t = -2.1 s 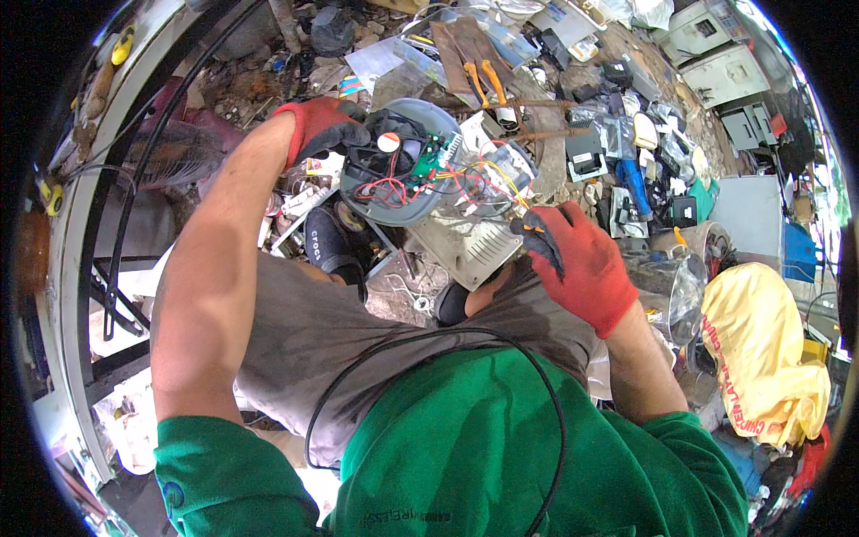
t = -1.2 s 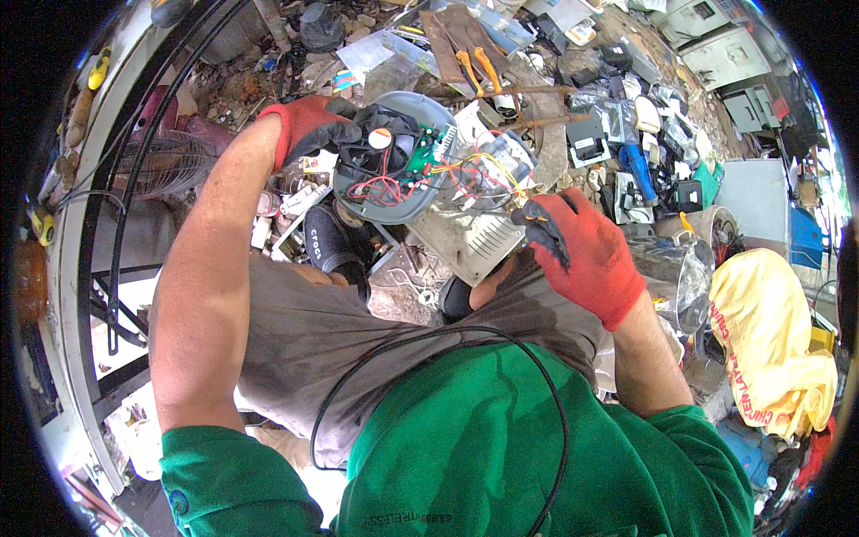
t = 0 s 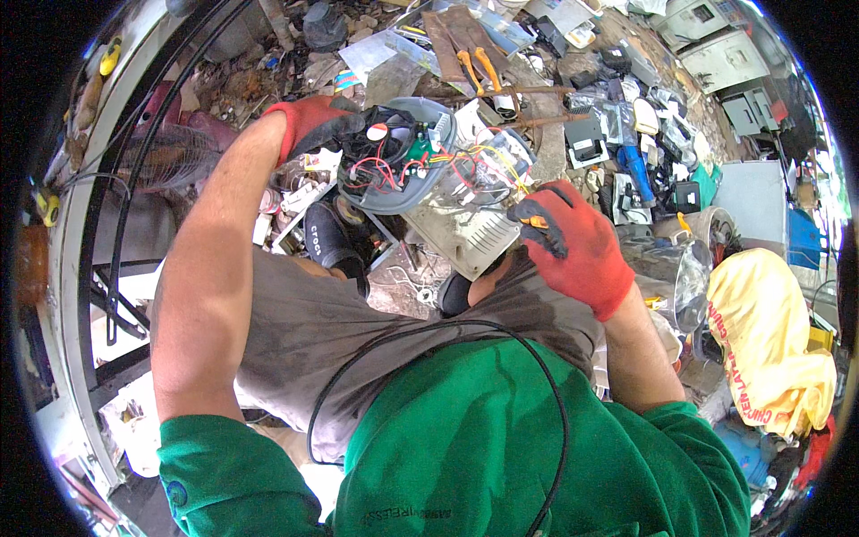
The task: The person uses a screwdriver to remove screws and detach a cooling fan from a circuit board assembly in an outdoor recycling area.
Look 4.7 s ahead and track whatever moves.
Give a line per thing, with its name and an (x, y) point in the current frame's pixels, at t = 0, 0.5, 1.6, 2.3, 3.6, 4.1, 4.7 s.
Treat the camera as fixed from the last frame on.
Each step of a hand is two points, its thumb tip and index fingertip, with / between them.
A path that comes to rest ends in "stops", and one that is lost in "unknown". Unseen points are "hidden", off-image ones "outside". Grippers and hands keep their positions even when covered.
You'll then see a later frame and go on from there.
gray housing with cooling fan and circuit board: (396, 154) (402, 150) (407, 151) (401, 139) (407, 159) (427, 157) (404, 161)
black and yellow screwdriver: (530, 220) (586, 160) (541, 66) (540, 86) stops
left hand: (358, 126)/(364, 123) (361, 122)/(363, 124) (385, 130)/(369, 114) (381, 136)/(375, 119) (370, 140)/(368, 106) (395, 180)/(392, 124) (350, 196)/(327, 165)
right hand: (535, 241)/(532, 202) (626, 183)/(622, 171) (554, 67)/(550, 61) (402, 192)/(386, 160) (468, 200)/(458, 178) (476, 194)/(465, 176) (458, 206)/(451, 180)

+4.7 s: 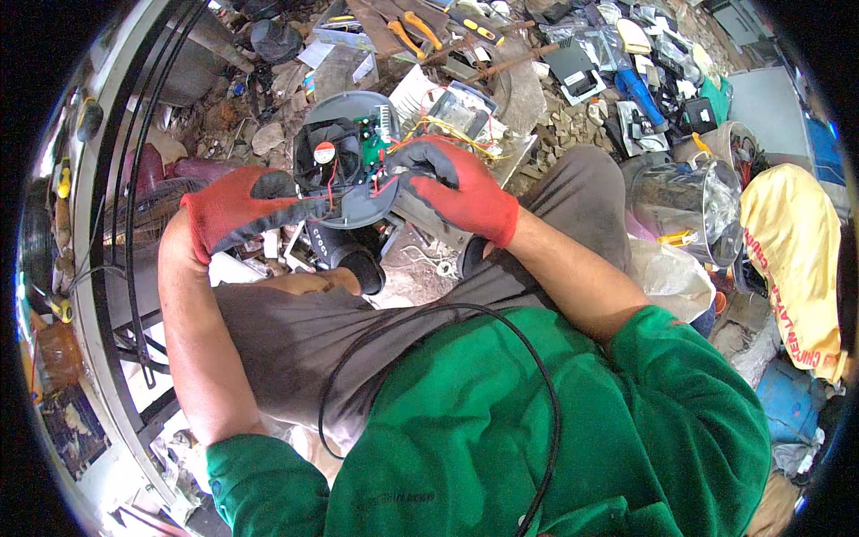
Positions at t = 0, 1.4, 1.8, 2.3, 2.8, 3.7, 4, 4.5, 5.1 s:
gray housing with cooling fan and circuit board: (346, 157) (350, 161) (348, 160) (354, 153) (377, 148) (368, 146) (356, 150) (425, 130) (413, 127)
black and yellow screwdriver: (478, 28) (478, 28) (478, 28) (478, 28) (482, 32) outside (331, 6) outside outside
left hand: (302, 210)/(283, 184) (281, 200)/(249, 182) (317, 193)/(297, 112) (346, 187)/(326, 104) (367, 185)/(347, 104) (343, 170)/(335, 104) (347, 185)/(314, 110) (398, 183)/(396, 96) (388, 107)/(400, 75)
right hand: (414, 185)/(400, 160) (416, 204)/(401, 177) (411, 207)/(398, 180) (512, 57)/(524, 23) (492, 45)/(497, 26) outside outside outside outside

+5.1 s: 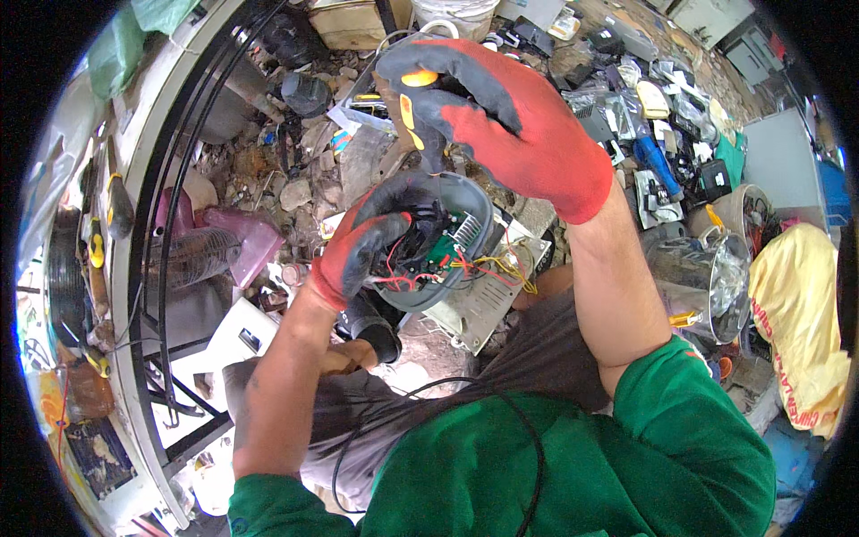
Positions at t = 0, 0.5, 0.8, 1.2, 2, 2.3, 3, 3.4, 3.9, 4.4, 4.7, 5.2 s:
black and yellow screwdriver: (424, 124) (385, 136) (369, 133) (361, 124) (396, 140) (396, 143) (401, 137) (403, 139) stops
left hand: (406, 225)/(419, 182) (427, 205)/(431, 192) (420, 202)/(425, 187) (410, 209)/(414, 191) (413, 199)/(432, 179) stops
right hand: (441, 112)/(407, 66) (390, 127)/(353, 81) (365, 133)/(332, 84) (361, 143)/(329, 79) (390, 123)/(355, 70) (389, 124)/(354, 65) (390, 118)/(362, 60) (391, 114)/(365, 54) (388, 123)/(361, 64) (387, 120)/(358, 59) (386, 122)/(360, 58) (387, 122)/(357, 69)

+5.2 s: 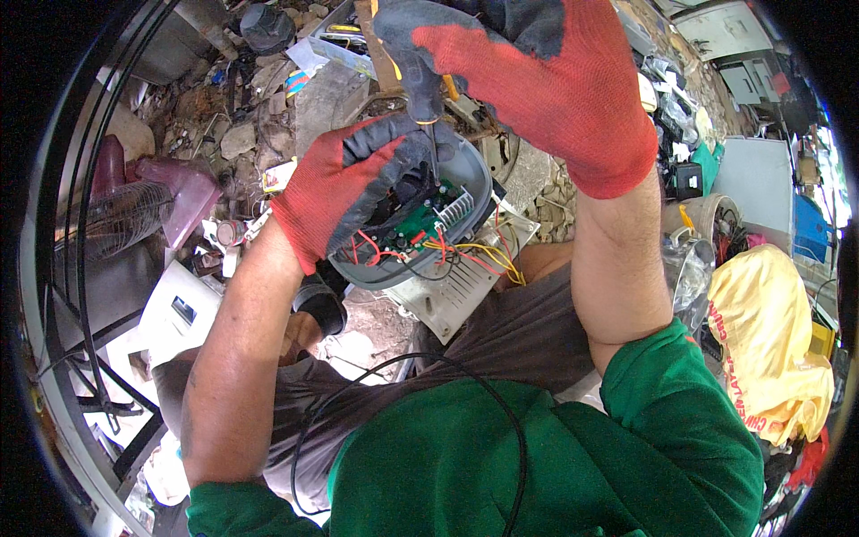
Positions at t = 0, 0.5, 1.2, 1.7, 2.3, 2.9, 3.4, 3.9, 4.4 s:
black and yellow screwdriver: (417, 78) (413, 67) (404, 51) (373, 86) (417, 73) (423, 69) (414, 52) (345, 75) (333, 88)
left hand: (406, 148)/(429, 131) (406, 152)/(430, 134) (403, 160)/(425, 142) (398, 168)/(402, 143) (425, 162)/(426, 135) (418, 163)/(410, 124) (437, 167)/(435, 136) (433, 152)/(422, 135) (418, 169)/(412, 145)
right hand: (426, 35)/outside (395, 57)/outside (395, 78)/outside (390, 109)/outside (402, 59)/outside (461, 7)/outside (398, 93)/outside (403, 136)/(362, 35) (411, 154)/outside

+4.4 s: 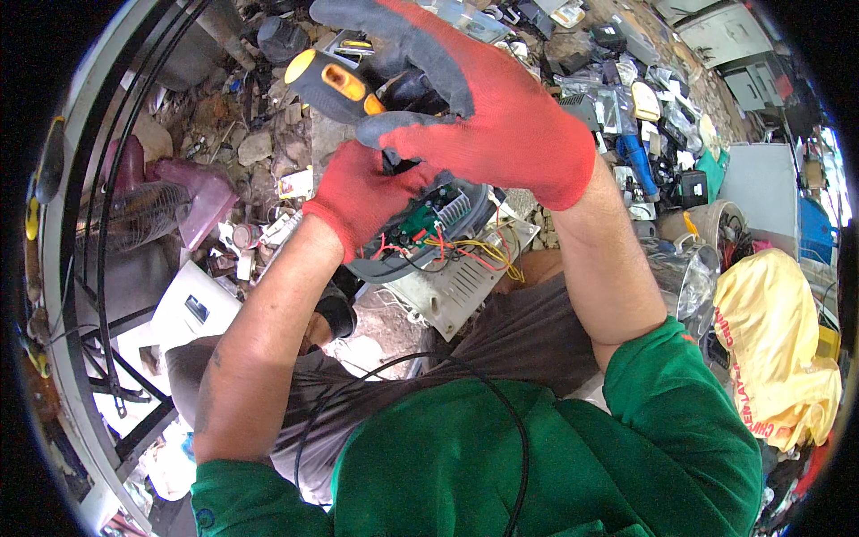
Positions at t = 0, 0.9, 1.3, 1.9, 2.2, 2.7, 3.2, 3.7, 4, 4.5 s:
gray housing with cooling fan and circuit board: (421, 222) (416, 215) (401, 196) (387, 184) (406, 237) (380, 344) (382, 329) (401, 309) (401, 277) (408, 264)
black and yellow screwdriver: (346, 97) (478, 40) outside outside outside (420, 55) (442, 95) (434, 117) (459, 79) (413, 89)
left hand: (423, 174)/(419, 152) (434, 164)/(427, 145) (381, 66)/(367, 58) (370, 151)/(360, 138) (368, 205)/(345, 150) (391, 233)/(380, 187) (339, 384)/(329, 297) (331, 326)/(330, 280) (329, 252)/(324, 231) (350, 269)/(364, 204)
right hand: (409, 152)/outside (506, 18)/outside unknown

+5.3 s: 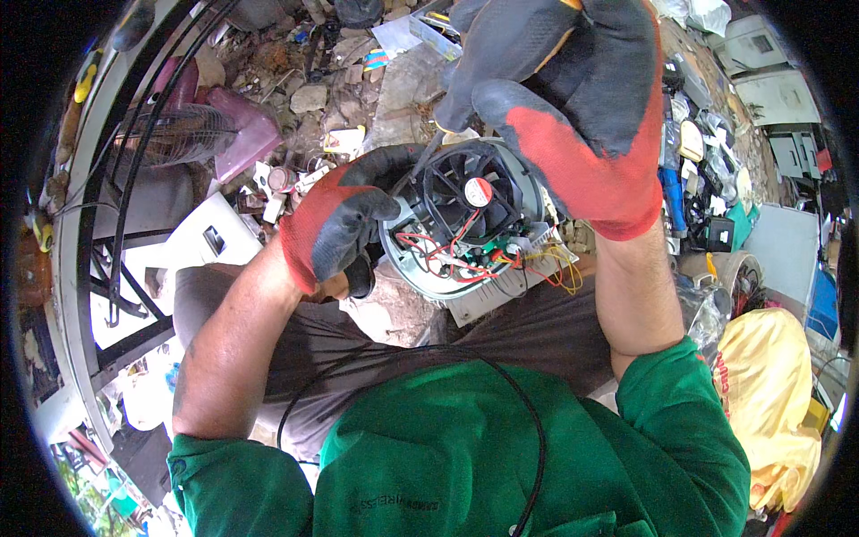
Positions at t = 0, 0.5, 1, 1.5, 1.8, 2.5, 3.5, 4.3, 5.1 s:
black and yellow screwdriver: (483, 67) (484, 69) (486, 82) (507, 128) (511, 122) (517, 135) (485, 112) (477, 108) (474, 106)
left hand: (403, 205)/(434, 160) (404, 201)/(430, 165) (412, 203)/(430, 163) (421, 201)/(429, 170) (426, 204)/(437, 167) (418, 212)/(439, 165) (410, 205)/(428, 168) (411, 200)/(435, 156) (397, 247)/(430, 170)
right hand: (508, 88)/outside (508, 84)/outside (514, 111)/outside (505, 161)/(514, 44) (538, 80)/(578, 4) (583, 140)/(571, 51) (547, 68)/outside (619, 88)/outside (586, 106)/outside

